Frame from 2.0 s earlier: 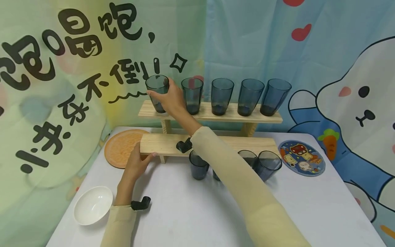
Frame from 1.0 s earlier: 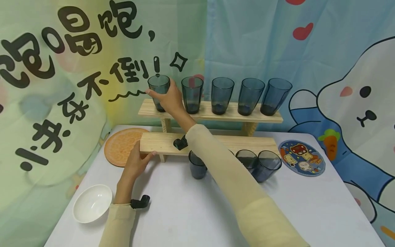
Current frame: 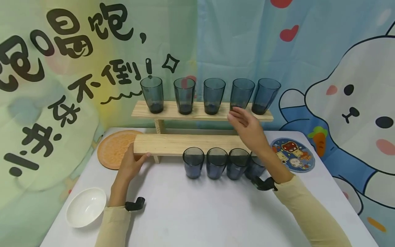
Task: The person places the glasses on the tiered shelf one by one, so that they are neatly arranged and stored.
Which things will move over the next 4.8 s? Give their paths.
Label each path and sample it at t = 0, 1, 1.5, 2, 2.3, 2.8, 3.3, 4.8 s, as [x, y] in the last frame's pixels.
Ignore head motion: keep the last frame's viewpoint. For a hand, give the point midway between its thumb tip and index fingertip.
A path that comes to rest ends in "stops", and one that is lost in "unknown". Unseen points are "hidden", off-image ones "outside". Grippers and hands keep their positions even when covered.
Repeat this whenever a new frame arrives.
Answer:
short blue glass: [254, 167] [259, 164] [265, 158] [269, 137] [266, 135] stops
right hand: [234, 113] [262, 158] [269, 152] [273, 132] [270, 129] [270, 127] [275, 136] [244, 156]

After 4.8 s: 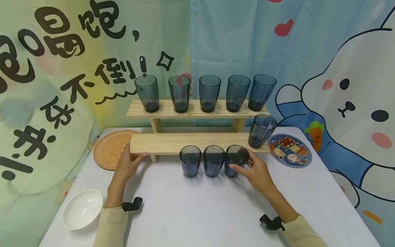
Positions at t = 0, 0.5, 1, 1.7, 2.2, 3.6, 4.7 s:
short blue glass: [235, 161] [244, 140] [234, 132] stops
short blue glass: [214, 161] [214, 161] [214, 161] [214, 161] [214, 161] [214, 161] [209, 136]
right hand: [241, 153] [248, 134] [238, 125] [237, 123] [242, 123] [217, 153] [212, 128]

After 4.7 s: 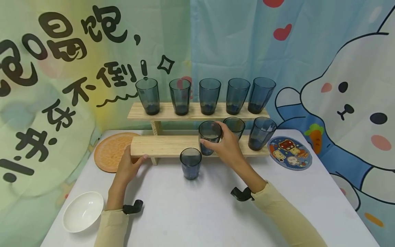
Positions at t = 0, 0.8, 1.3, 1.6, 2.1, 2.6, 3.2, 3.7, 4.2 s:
short blue glass: [209, 138] [202, 134] stops
short blue glass: [191, 163] [191, 163] [191, 163] [191, 163] [191, 163] [191, 163] [191, 163] [185, 157] hidden
right hand: [212, 130] [205, 124] [207, 124] [205, 136] [194, 153] [193, 155] [194, 155] [187, 147] unknown

